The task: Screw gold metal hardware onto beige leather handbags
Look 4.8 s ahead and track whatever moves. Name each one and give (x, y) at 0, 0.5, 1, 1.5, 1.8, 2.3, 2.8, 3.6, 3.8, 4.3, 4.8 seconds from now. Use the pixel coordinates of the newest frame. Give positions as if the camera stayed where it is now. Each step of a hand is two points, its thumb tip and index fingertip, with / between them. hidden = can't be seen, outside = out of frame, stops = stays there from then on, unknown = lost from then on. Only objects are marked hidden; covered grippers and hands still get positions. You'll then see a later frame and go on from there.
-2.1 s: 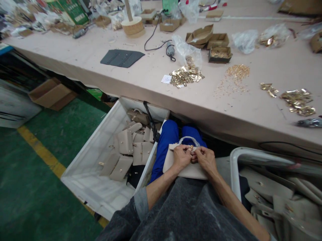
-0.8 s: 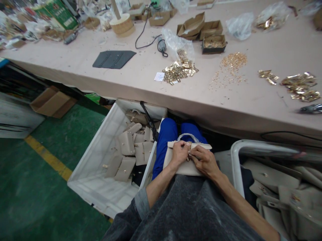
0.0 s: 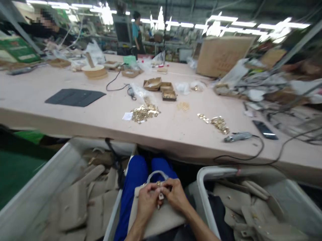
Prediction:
grey electric screwdriver: (239, 137) (245, 134) (238, 140) (230, 147) (204, 160) (195, 167) (198, 168) (193, 167) (191, 165) stops
beige leather handbag: (157, 211) (161, 203) (164, 195) (165, 196) (165, 200) (167, 202) (167, 204) (165, 206) stops
gold metal clasp plate: (159, 185) (160, 183) (161, 180) (161, 180) (161, 180) (163, 180) (163, 181) (161, 182) (160, 183) (161, 187) (162, 186)
right hand: (163, 186)/(162, 189) (243, 129)/(256, 133) unknown

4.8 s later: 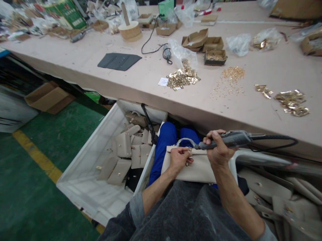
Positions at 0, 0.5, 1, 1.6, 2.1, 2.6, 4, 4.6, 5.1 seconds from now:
grey electric screwdriver: (225, 141) (222, 141) (219, 141) (214, 142) (213, 142) (211, 142) (222, 143) (228, 145) (230, 145)
right hand: (213, 132)/(217, 134) (211, 132)/(214, 134) (206, 133)/(207, 137) (196, 137)/(200, 141) (195, 140)/(200, 143) (193, 137)/(201, 143) (207, 134)/(210, 141) (215, 137)/(217, 141) (216, 138)/(216, 142)

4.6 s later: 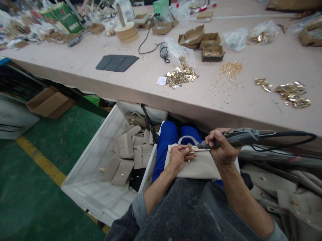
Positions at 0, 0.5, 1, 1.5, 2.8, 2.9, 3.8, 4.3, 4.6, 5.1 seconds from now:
grey electric screwdriver: (229, 139) (231, 140) (228, 140) (222, 140) (212, 140) (212, 139) (210, 141) (212, 140) (210, 142) (214, 140)
right hand: (216, 132)/(218, 136) (217, 133)/(217, 137) (214, 134)/(216, 136) (208, 134)/(210, 139) (197, 136)/(200, 139) (196, 138)/(199, 140) (193, 143)/(200, 146) (195, 140)/(199, 140) (193, 143)/(201, 147) (198, 139)/(206, 144)

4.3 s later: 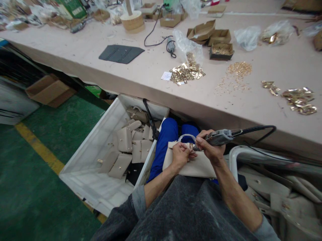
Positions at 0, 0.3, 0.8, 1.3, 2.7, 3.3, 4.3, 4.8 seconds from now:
grey electric screwdriver: (214, 139) (213, 141) (217, 140) (217, 140) (214, 140) (215, 141) (227, 139) (223, 138)
left hand: (194, 148)/(187, 147) (194, 148)/(186, 147) (193, 148)/(186, 147) (194, 147)/(187, 148) (193, 148)/(186, 149) (193, 147)/(187, 149) (193, 148)/(190, 146) (193, 150)/(193, 148)
right hand: (197, 139)/(201, 139) (195, 141)/(203, 146) (200, 138)/(208, 143) (200, 137)/(207, 143) (198, 140)/(205, 144) (200, 138)/(208, 144) (214, 133)/(216, 136) (210, 132)/(213, 136)

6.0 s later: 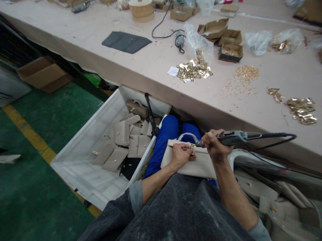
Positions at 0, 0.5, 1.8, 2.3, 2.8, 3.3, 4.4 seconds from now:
grey electric screwdriver: (223, 139) (221, 138) (242, 140) (260, 141) (313, 132) stops
left hand: (196, 148)/(195, 150) (196, 150)/(195, 151) (193, 148)/(194, 147) (194, 147)/(193, 143) (197, 145)/(194, 143) (196, 145)/(195, 143) (194, 144)/(193, 141)
right hand: (208, 134)/(214, 139) (204, 135)/(211, 140) (236, 132)/(238, 135) (267, 132)/(267, 132) outside unknown

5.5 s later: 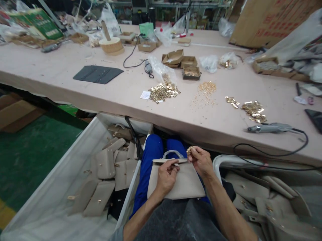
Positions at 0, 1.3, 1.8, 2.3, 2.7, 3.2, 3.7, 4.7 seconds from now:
beige leather handbag: (176, 179) (176, 180) (172, 179) (176, 176) (179, 173) (180, 176) (180, 177) (179, 181)
gold metal clasp plate: (190, 151) (178, 162) (178, 165) (206, 123) (208, 124) (208, 126) (208, 127) (208, 132)
left hand: (177, 169)/(179, 161) (179, 166)/(179, 167) (179, 166)/(180, 168) unknown
right hand: (192, 149)/(189, 152) (180, 163)/(178, 164) (181, 159)/(180, 164) (209, 121)/(205, 125) (207, 123)/(204, 124) (207, 125)/(204, 126) (208, 128)/(205, 126) (210, 133)/(207, 130)

